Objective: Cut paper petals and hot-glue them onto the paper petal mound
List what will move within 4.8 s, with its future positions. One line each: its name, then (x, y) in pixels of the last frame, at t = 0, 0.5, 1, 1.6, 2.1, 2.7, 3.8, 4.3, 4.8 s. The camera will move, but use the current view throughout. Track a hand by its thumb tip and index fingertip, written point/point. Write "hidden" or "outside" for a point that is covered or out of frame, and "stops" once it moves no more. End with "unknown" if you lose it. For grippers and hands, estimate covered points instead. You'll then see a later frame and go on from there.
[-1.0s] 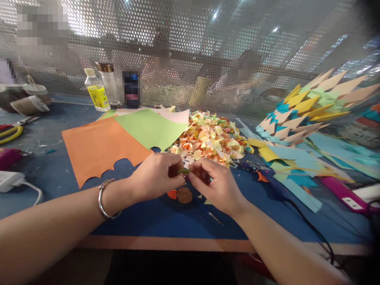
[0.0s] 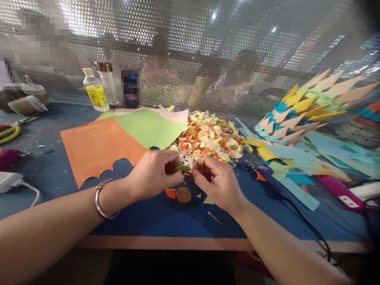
left hand: (176, 174)/(175, 175) (175, 175)/(176, 175) (183, 175)/(189, 169) (183, 163)/(179, 163) (188, 167)/(188, 172) (186, 174)/(187, 174) (184, 177)/(185, 179) (183, 178)/(182, 184) (185, 177)/(183, 182)
right hand: (194, 173)/(195, 175) (195, 174)/(195, 177) (192, 177)/(194, 180) (190, 176)/(186, 174) (191, 171)/(190, 172) (190, 171)/(192, 172) (188, 174)/(190, 175) (188, 175)/(191, 176) (189, 173)/(190, 173)

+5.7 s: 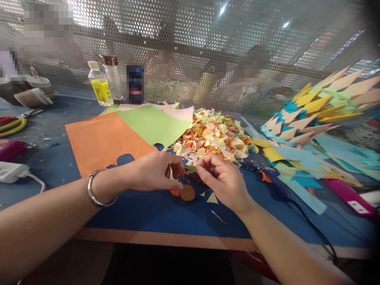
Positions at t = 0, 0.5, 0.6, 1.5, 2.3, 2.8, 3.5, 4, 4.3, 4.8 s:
small orange paper petal: (175, 192) (180, 174) (181, 172) (188, 167) (189, 166) (188, 166) (190, 174) (193, 174) (192, 174) (190, 173)
left hand: (185, 189)/(182, 180) (178, 175)/(180, 176) (181, 174)/(184, 174) (186, 170)/(186, 167) (191, 170)/(188, 165) (186, 170)/(185, 165) (192, 165)/(188, 160) (191, 168)/(186, 160) (193, 173)/(188, 155) (192, 167)/(185, 153)

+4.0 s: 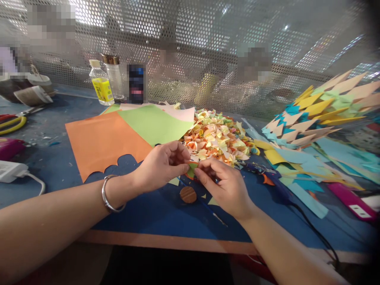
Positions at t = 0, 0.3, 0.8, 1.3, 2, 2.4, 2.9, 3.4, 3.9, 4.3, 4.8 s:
small green paper petal: (192, 170) (192, 168) (194, 167) (194, 166) (190, 169) (192, 169) (192, 169) (190, 169) (186, 166) stops
small orange paper petal: (195, 176) (194, 175) (192, 175) (192, 175) (192, 172) hidden hidden hidden (188, 160) stops
blue hot glue gun: (270, 175) (270, 175) (270, 175) (270, 175) (270, 175) (270, 175) (270, 175) (270, 175) (270, 175) (269, 174) (294, 178)
left hand: (193, 170)/(188, 161) (195, 175)/(190, 157) (194, 169)/(187, 154) (195, 171)/(188, 157) (189, 171)/(186, 160) (187, 172)/(187, 168) (189, 172)/(191, 168) (187, 170)/(191, 167) (184, 167)/(184, 164) stops
right hand: (195, 172)/(196, 174) (195, 171)/(198, 175) (196, 172)/(199, 175) (196, 171)/(199, 175) (197, 172)/(195, 172) (199, 169)/(199, 177) (200, 167)/(201, 177) (194, 174)/(195, 175) (220, 174)/(222, 174) (271, 184)/(280, 183) (285, 185)/(287, 186)

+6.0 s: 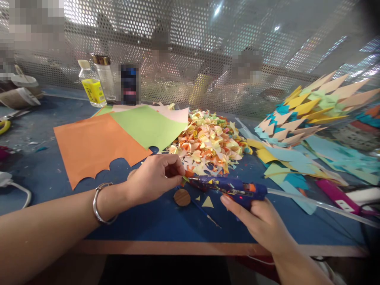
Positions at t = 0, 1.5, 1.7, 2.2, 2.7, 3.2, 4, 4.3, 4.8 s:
blue hot glue gun: (232, 188) (231, 190) (232, 190) (247, 179) (240, 180) (253, 194) stops
left hand: (179, 179)/(182, 177) (180, 180)/(181, 179) (179, 179)/(181, 177) (182, 181)/(181, 178) (184, 181)/(180, 173) (180, 185)/(183, 173) (184, 184)/(187, 169) (184, 180)/(185, 168) (186, 176)/(184, 172)
right hand: (222, 199)/(224, 212) (223, 199)/(218, 202) (224, 199)/(220, 199) (232, 191)/(255, 210) (238, 182)/(250, 183) (190, 182)/(189, 186) (193, 182)/(190, 183) (190, 185)/(189, 184) (197, 180)/(194, 180)

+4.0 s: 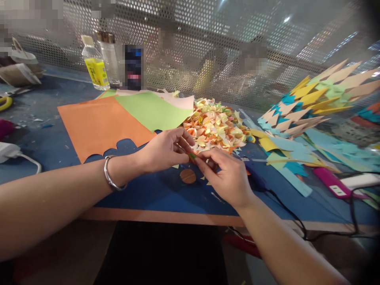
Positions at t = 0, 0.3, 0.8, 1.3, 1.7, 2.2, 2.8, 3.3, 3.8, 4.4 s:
small green paper petal: (192, 157) hidden hidden hidden hidden (197, 151) (198, 151) (195, 153) (196, 152) hidden
left hand: (191, 160)/(194, 147) (191, 157)/(192, 147) (193, 154)/(191, 150) (199, 152)/(197, 148) (200, 152)/(197, 146) (199, 154)/(197, 146) (201, 156)/(197, 147) (196, 154)/(199, 149) (197, 157)/(197, 147) (196, 158)/(201, 151)

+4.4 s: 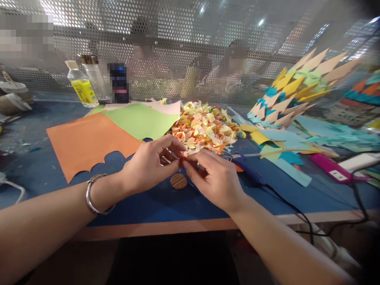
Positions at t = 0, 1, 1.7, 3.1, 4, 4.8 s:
small green paper petal: hidden hidden (176, 166) (179, 163) hidden (174, 156)
small orange paper petal: (181, 159) (175, 160) (175, 162) (176, 157) (174, 152) (174, 150)
blue hot glue gun: (247, 168) (247, 168) (247, 168) (247, 168) (238, 162) (252, 145)
left hand: (180, 163)/(185, 155) (174, 162)/(178, 148) (175, 163)/(174, 159) (176, 154)/(172, 149) (174, 151)/(171, 146) (173, 150)/(169, 144)
right hand: (187, 163)/(185, 164) (183, 167)/(185, 166) (182, 172)/(183, 168) (187, 167)/(183, 166) (244, 174)/(247, 170) (254, 148)/(240, 155)

